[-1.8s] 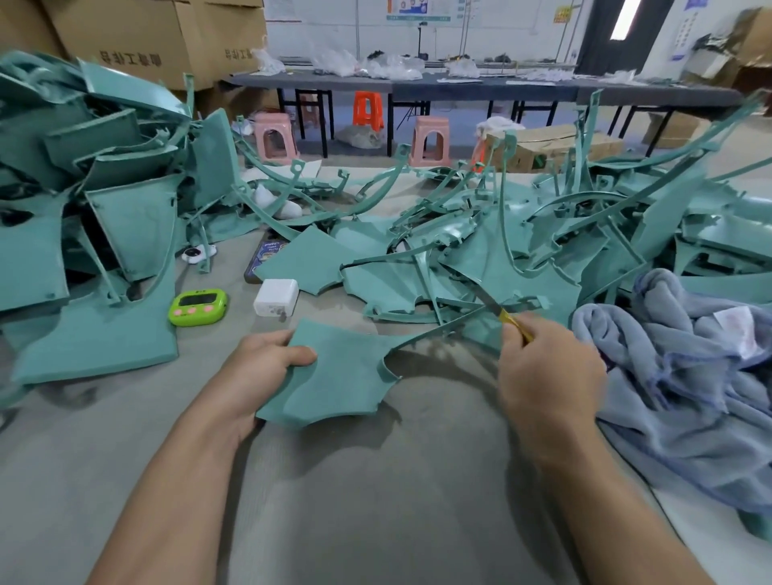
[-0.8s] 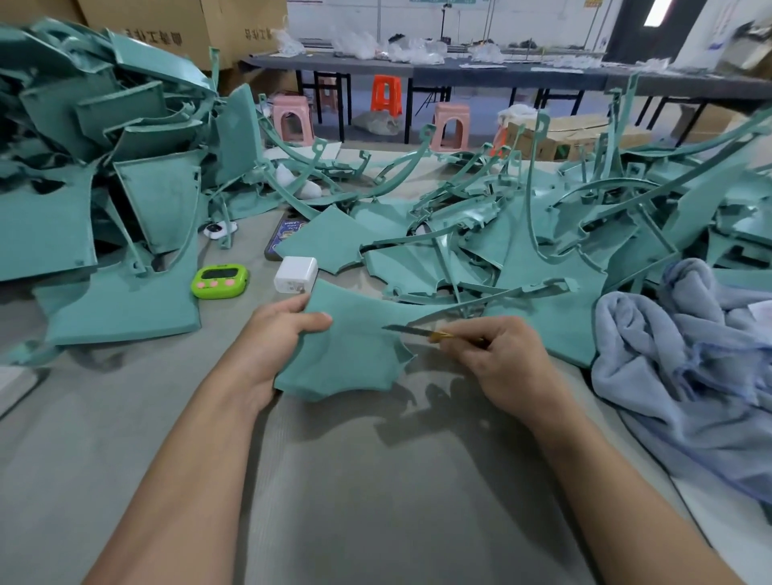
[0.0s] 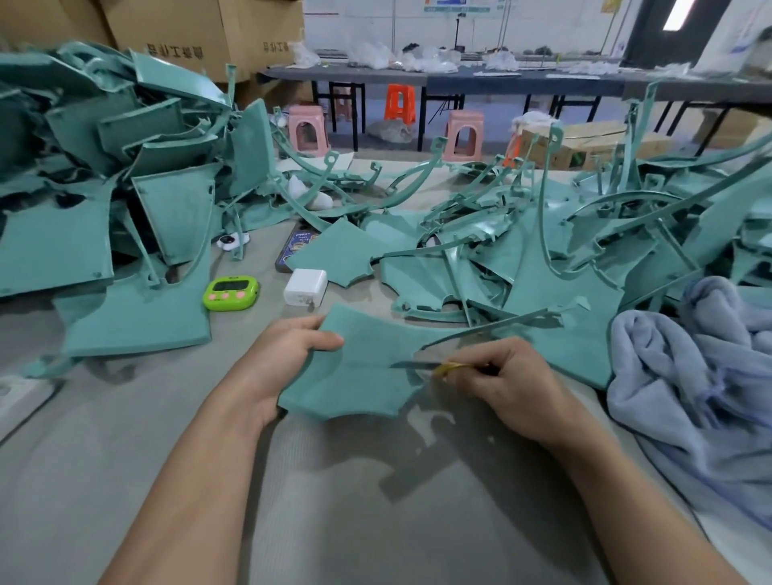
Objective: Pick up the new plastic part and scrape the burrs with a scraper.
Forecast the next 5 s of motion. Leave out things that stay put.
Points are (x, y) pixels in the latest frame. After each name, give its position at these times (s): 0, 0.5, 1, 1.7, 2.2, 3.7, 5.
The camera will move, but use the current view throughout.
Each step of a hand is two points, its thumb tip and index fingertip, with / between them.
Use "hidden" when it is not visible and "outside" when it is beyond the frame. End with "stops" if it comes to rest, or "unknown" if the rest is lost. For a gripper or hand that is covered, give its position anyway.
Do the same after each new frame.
green plastic part with long curved arm: (356, 365) (357, 369) (358, 343) (362, 342) (362, 346) (363, 350) (375, 326)
yellow-handled scraper knife: (444, 368) (445, 386) (468, 344) (449, 353) (439, 371) (446, 364) (411, 366)
left hand: (337, 346)/(358, 328) (341, 348)/(362, 327) (333, 330)/(349, 322) (336, 331)/(343, 323) (336, 332)/(344, 325) (339, 335)/(347, 328) (360, 324)/(354, 330)
right hand: (447, 372)/(431, 370) (449, 391)/(432, 388) (469, 357)/(451, 358) (454, 360)/(441, 357) (440, 378)/(428, 378) (444, 368)/(436, 374) (413, 371)/(415, 395)

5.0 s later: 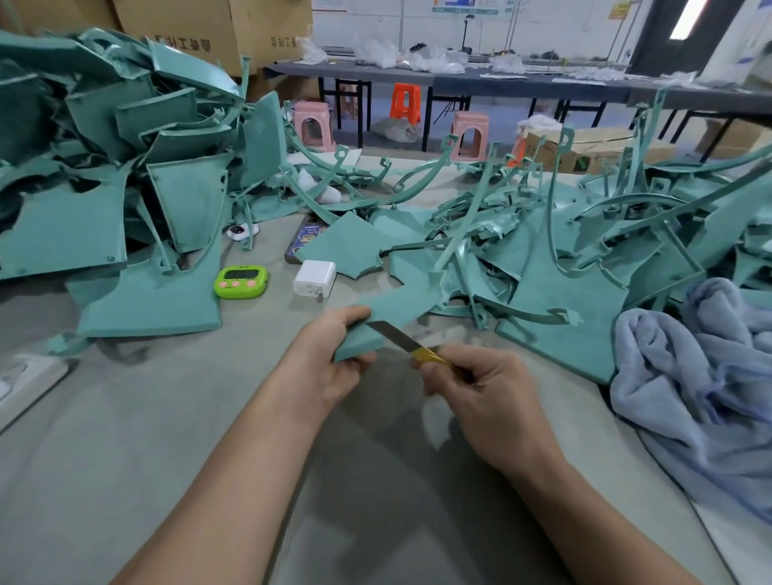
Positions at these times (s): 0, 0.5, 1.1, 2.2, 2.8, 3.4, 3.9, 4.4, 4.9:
green plastic part with long curved arm: (386, 316) (387, 318) (377, 316) (389, 311) (376, 339) (380, 326) (372, 311) (369, 313) (406, 304)
yellow-handled scraper knife: (422, 355) (469, 321) (467, 324) (483, 321) (465, 345) (465, 345) (473, 328) (463, 344) (492, 312)
left hand: (371, 315)/(366, 319) (369, 318)/(369, 322) (359, 315)/(363, 319) (360, 322)/(357, 291) (351, 337)/(362, 322) (335, 334)/(338, 312) (327, 330)/(327, 305) (329, 334)/(338, 289) (373, 300)/(384, 293)
right hand: (423, 360)/(425, 382) (462, 327)/(460, 347) (455, 333)/(455, 355) (481, 332)/(465, 344) (463, 346)/(451, 371) (465, 348)/(461, 380) (471, 336)/(463, 366) (461, 352)/(457, 382) (486, 321)/(464, 324)

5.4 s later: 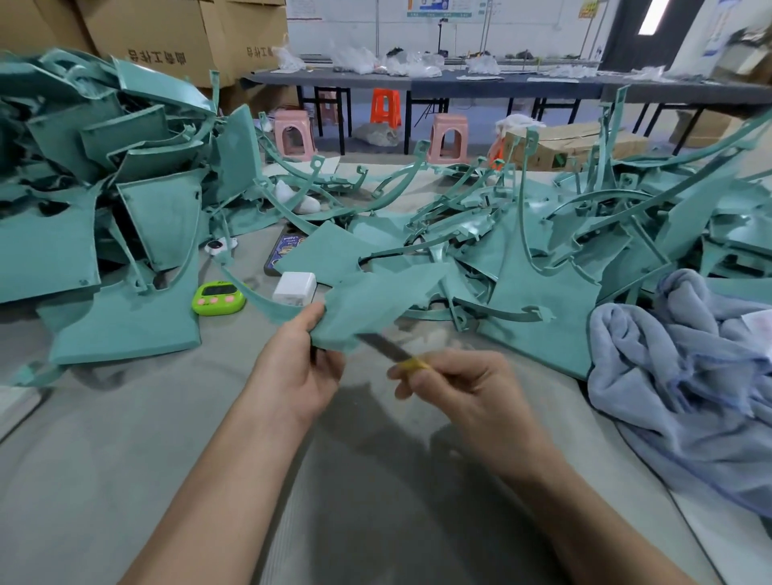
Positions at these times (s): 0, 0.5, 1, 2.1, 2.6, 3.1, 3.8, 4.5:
green plastic part with long curved arm: (372, 304) (392, 314) (383, 313) (398, 369) (406, 356) (408, 356) (422, 355) (420, 358)
yellow-handled scraper knife: (411, 364) (406, 360) (393, 378) hidden hidden hidden hidden hidden
left hand: (330, 301)/(342, 302) (353, 313)/(363, 312) (347, 317)/(345, 319) (366, 323)/(376, 332) (353, 324)/(358, 316) (359, 315)/(362, 309) (370, 319)/(386, 318) (365, 311)/(380, 318)
right hand: (405, 373)/(393, 377) (401, 362)/(400, 384) (397, 382)/(394, 405) (440, 364)/(433, 335) (444, 357)/(428, 342) (449, 359)/(434, 342) stops

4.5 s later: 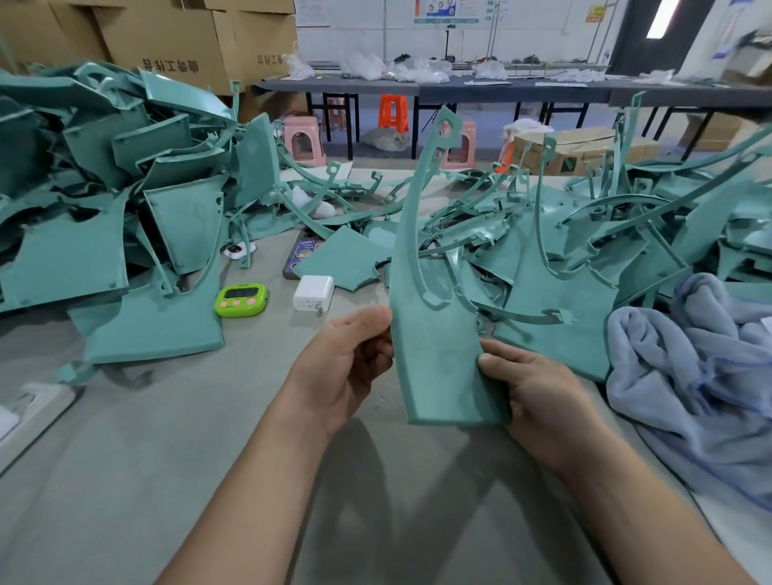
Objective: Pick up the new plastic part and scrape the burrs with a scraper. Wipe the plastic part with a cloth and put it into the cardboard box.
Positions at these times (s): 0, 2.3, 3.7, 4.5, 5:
green plastic part with long curved arm: (443, 358) (413, 311) (386, 303) (375, 278) (369, 307)
blue-grey cloth: (696, 381) (512, 346) (496, 393) (559, 286) (457, 349)
left hand: (390, 312)/(405, 318) (423, 354)/(451, 343) (374, 348)/(419, 290) (365, 314)/(357, 275) unknown
right hand: (471, 361)/(453, 343) (474, 261)/(472, 239) (455, 326)/(429, 288) (610, 207)/(602, 201) (437, 274)/(435, 269)

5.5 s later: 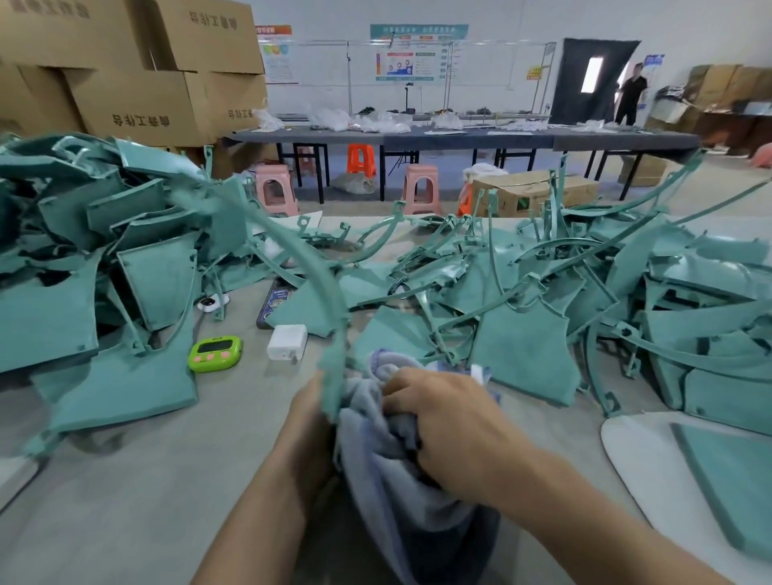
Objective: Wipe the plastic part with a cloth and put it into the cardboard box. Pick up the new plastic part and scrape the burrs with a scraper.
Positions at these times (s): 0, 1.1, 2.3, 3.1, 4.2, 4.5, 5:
green plastic part with long curved arm: (334, 380) (429, 349) hidden hidden hidden hidden hidden
blue-grey cloth: (404, 470) (565, 426) stops
green plastic part with long curved arm: (392, 337) hidden hidden hidden (388, 341) (389, 337) (368, 325)
left hand: (332, 376)/(357, 383) (411, 365)/(412, 359) unknown
right hand: (413, 439)/(407, 447) (450, 367)/(437, 355) unknown

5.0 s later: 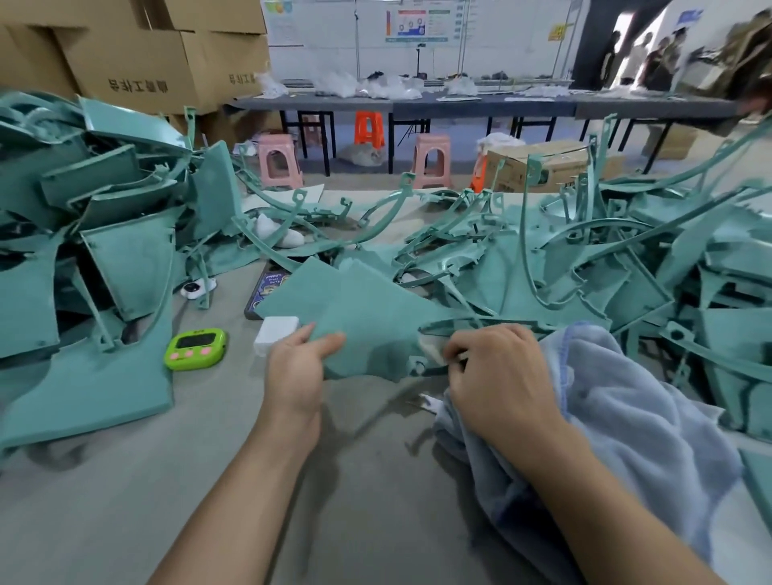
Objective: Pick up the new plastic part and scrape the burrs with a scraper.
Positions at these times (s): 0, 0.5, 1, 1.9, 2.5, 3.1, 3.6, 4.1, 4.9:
yellow-handled scraper knife: (432, 404) (432, 404) (432, 404) (432, 404) (432, 404) (432, 404) (432, 404) (432, 404) (509, 362)
blue-grey cloth: (603, 446) (603, 446) (603, 446) (603, 446) (597, 456) (632, 484) (696, 492) (693, 517) (731, 516)
green plastic part with long curved arm: (368, 323) (302, 306) (337, 303) (305, 328) (250, 324) (267, 335) (274, 330) (300, 343) (320, 343)
left hand: (345, 340)/(347, 323) (261, 309)/(271, 296) (305, 317)/(314, 314) (272, 327)/(271, 325) (207, 307)/(204, 314) (232, 313)/(230, 315) (238, 306)/(242, 310) (269, 318)/(269, 314) (288, 322)/(295, 314)
right hand: (463, 368)/(452, 369) (444, 384)/(427, 369) (486, 350)/(498, 301) (532, 324)/(522, 299) (463, 327)/(498, 381) (505, 426)/(537, 413) (664, 409)/(646, 399) (607, 459)/(598, 454) (513, 386)/(521, 397)

